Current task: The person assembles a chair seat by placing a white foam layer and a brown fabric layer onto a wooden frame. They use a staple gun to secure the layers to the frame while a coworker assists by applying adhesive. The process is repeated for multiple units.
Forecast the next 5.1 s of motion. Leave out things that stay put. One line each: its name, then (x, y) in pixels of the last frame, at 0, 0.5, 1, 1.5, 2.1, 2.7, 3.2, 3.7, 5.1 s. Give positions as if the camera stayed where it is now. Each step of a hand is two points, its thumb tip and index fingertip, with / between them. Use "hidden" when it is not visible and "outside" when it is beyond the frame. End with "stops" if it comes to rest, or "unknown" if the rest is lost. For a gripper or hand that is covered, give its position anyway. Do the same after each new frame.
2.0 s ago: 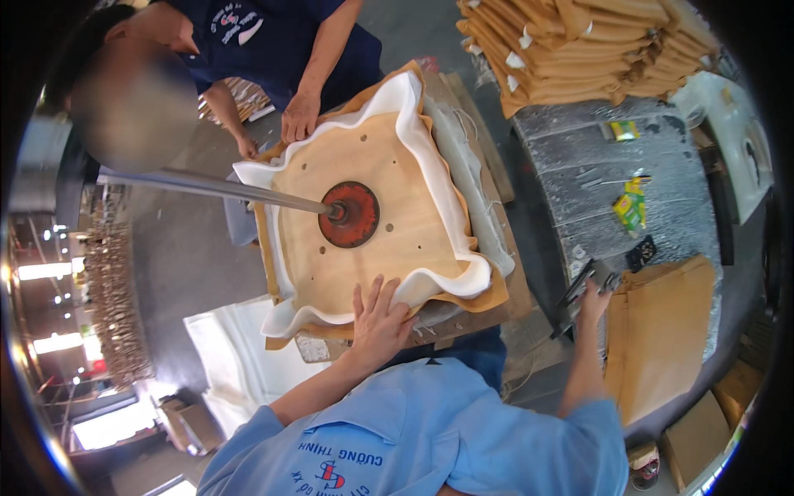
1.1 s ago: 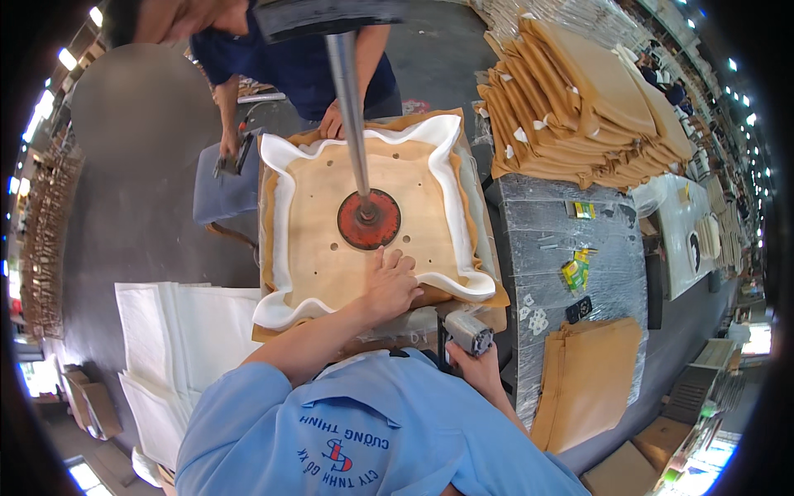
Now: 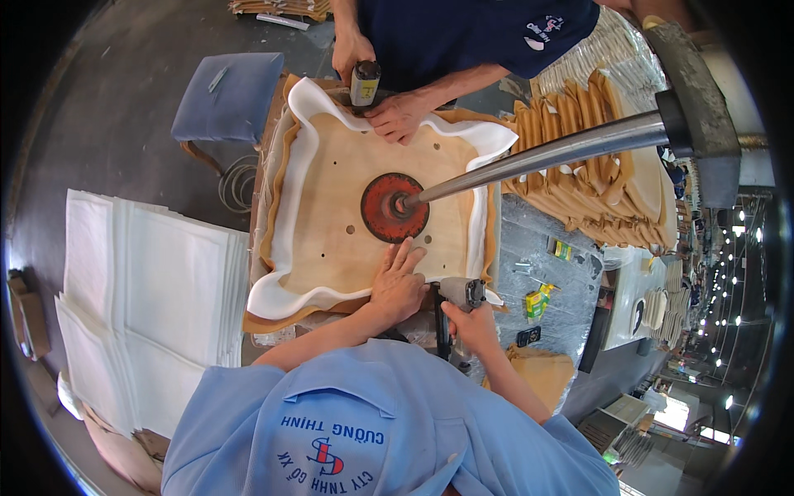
grey pneumatic staple gun: (458, 303) (457, 302) (453, 314) (452, 306) (453, 306) (391, 322) (386, 320) (397, 333) (453, 308)
left hand: (427, 289)/(418, 286) (428, 287)/(420, 286) (426, 288)/(421, 279) (346, 321)/(347, 304) (356, 308)/(349, 303) (362, 291)/(354, 290) (362, 292)/(357, 292) (368, 284)/(364, 280) (422, 290)/(418, 289)
right hand: (444, 302)/(448, 312) (442, 303)/(447, 313) (437, 314)/(440, 320) (434, 305)/(443, 301) (437, 306)/(446, 299) (374, 323)/(377, 327) (369, 322)/(373, 324) (381, 329)/(387, 322) (434, 306)/(438, 310)

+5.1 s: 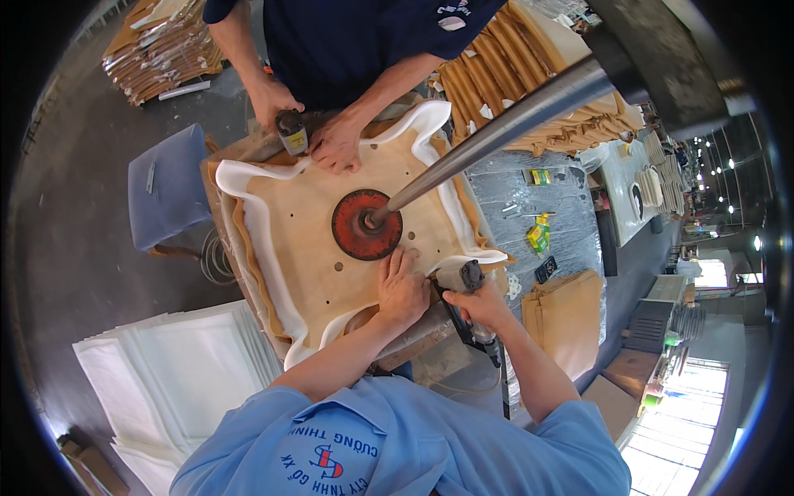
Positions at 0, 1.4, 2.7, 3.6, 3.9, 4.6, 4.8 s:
grey pneumatic staple gun: (462, 288) (452, 289) (445, 296) (434, 303) (429, 310) stops
left hand: (427, 283)/(422, 283) (419, 290)/(413, 288) (407, 297)/(401, 292) (395, 302)/(391, 300) stops
right hand: (444, 294)/(449, 295) (432, 295)/(444, 288) (425, 304)/(437, 306) (415, 310)/(426, 307) (412, 318)/(422, 316) (410, 325)/(419, 318) (409, 321)/(417, 309)

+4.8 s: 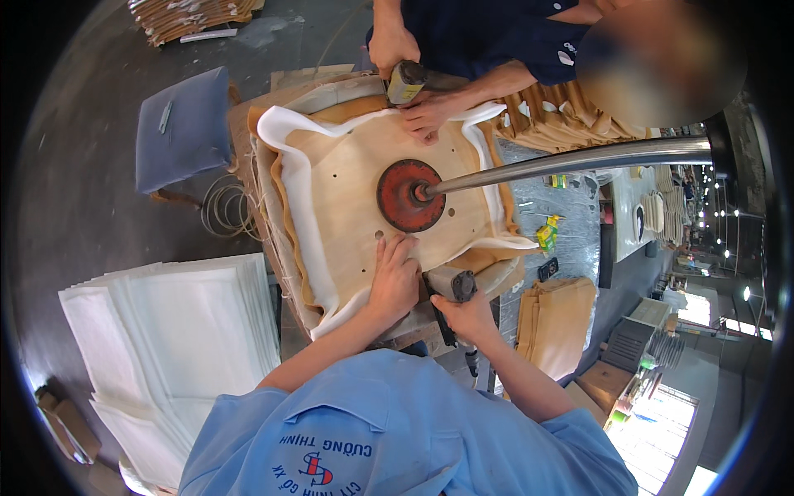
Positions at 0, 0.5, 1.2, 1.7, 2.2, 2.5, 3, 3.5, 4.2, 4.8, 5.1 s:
grey pneumatic staple gun: (450, 294) (447, 296) (445, 295) (440, 299) (446, 321) (442, 317) (444, 308) (474, 290) (478, 335) (470, 327) (480, 312)
left hand: (415, 275)/(416, 273) (411, 275)/(411, 273) (405, 268)/(408, 266) (393, 262)/(400, 256) (344, 314)/(350, 305) (390, 362)/(394, 338) (288, 294)/(290, 281) (309, 303)/(314, 277) (372, 315)/(382, 303) (419, 311)/(422, 301) (442, 296)/(437, 290)
right hand: (434, 299)/(441, 289) (429, 302)/(437, 298) (426, 301)/(435, 300) (422, 306)/(430, 305) (428, 319)/(445, 299) (423, 315)/(443, 292) (427, 312)/(446, 286) (459, 292)/(481, 270) (461, 345)/(473, 317) (456, 324)/(467, 310) (465, 313)/(478, 295)

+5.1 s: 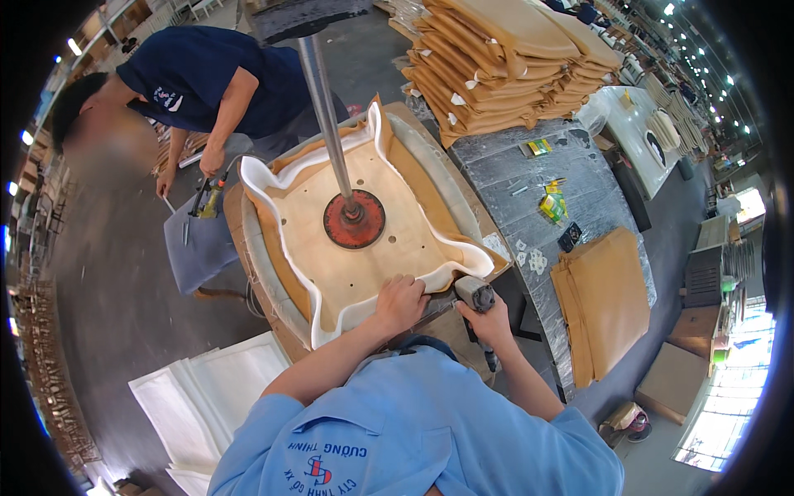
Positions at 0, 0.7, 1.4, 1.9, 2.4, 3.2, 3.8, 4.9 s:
grey pneumatic staple gun: (475, 300) (479, 291) (464, 276) (462, 274) (459, 268) (451, 298) (421, 306) (467, 280)
left hand: (429, 297)/(421, 293) (437, 281)/(428, 287) (440, 281)/(433, 285) (441, 280)/(436, 282) (391, 320)/(384, 317) (392, 310)/(389, 310) (394, 309)/(394, 307) (438, 279)/(430, 277)
right hand: (457, 306)/(469, 285) (462, 302)/(469, 293) (449, 286)/(454, 285) (447, 281)/(457, 283) (438, 277)/(450, 272) (430, 297)/(443, 294) (403, 313)/(415, 318) (449, 284)/(457, 288)

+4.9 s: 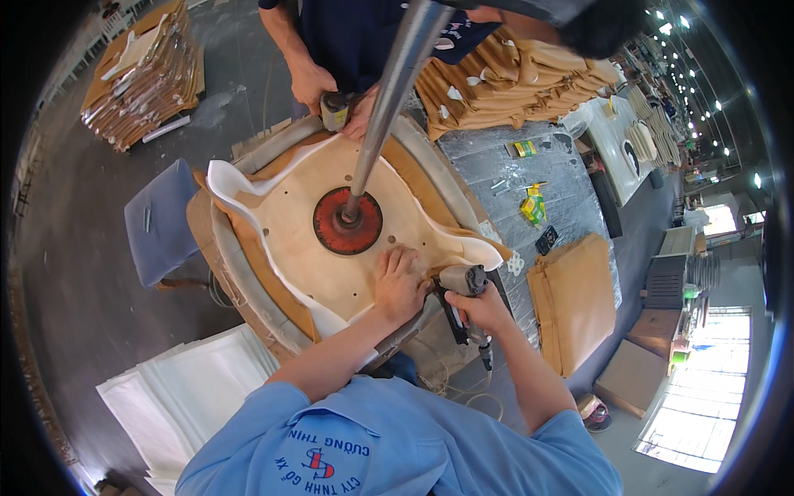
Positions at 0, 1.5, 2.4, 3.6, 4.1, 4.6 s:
grey pneumatic staple gun: (463, 291) (448, 286) (440, 293) (428, 300) (424, 302) (418, 306)
left hand: (429, 286)/(420, 283) (420, 286)/(414, 285) (409, 295)/(403, 289) (397, 294)/(395, 290) (392, 294)/(392, 291) (370, 315)/(369, 288)
right hand: (446, 295)/(452, 299) (431, 297)/(438, 288) (424, 305)/(432, 299) (412, 310)/(420, 309) (406, 310)/(417, 311) (401, 317)/(415, 314)

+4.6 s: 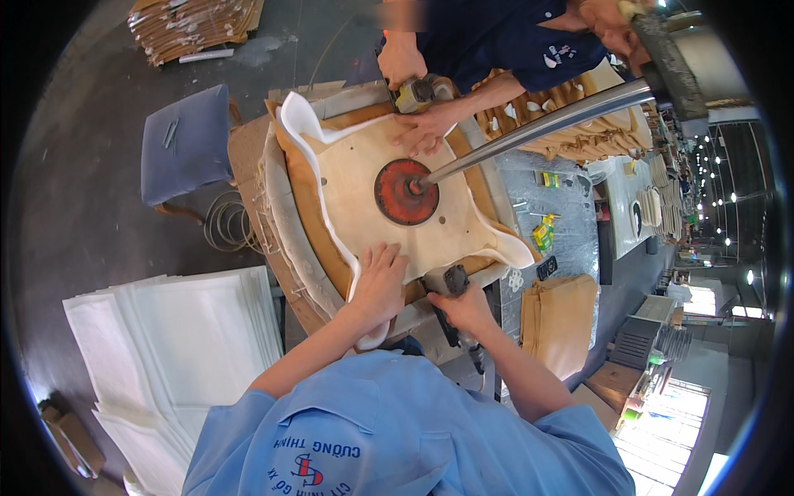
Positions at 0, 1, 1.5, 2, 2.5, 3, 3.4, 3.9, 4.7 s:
grey pneumatic staple gun: (448, 291) (495, 324) (486, 319) (497, 342) (519, 299) (516, 271) stops
left hand: (400, 289)/(406, 262) (400, 321)/(408, 295) (398, 322)/(406, 298) (433, 316)/(447, 302) (424, 325)/(422, 300) (425, 340)/(415, 310) (428, 340)/(414, 309) stops
right hand: (430, 298)/(441, 298) (481, 321)/(486, 319) (476, 314)/(480, 313) (490, 333)/(494, 334) (518, 293)/(516, 292) (514, 265)/(513, 263) (510, 263)/(508, 262) (525, 290)/(527, 288) (546, 296)/(546, 302)

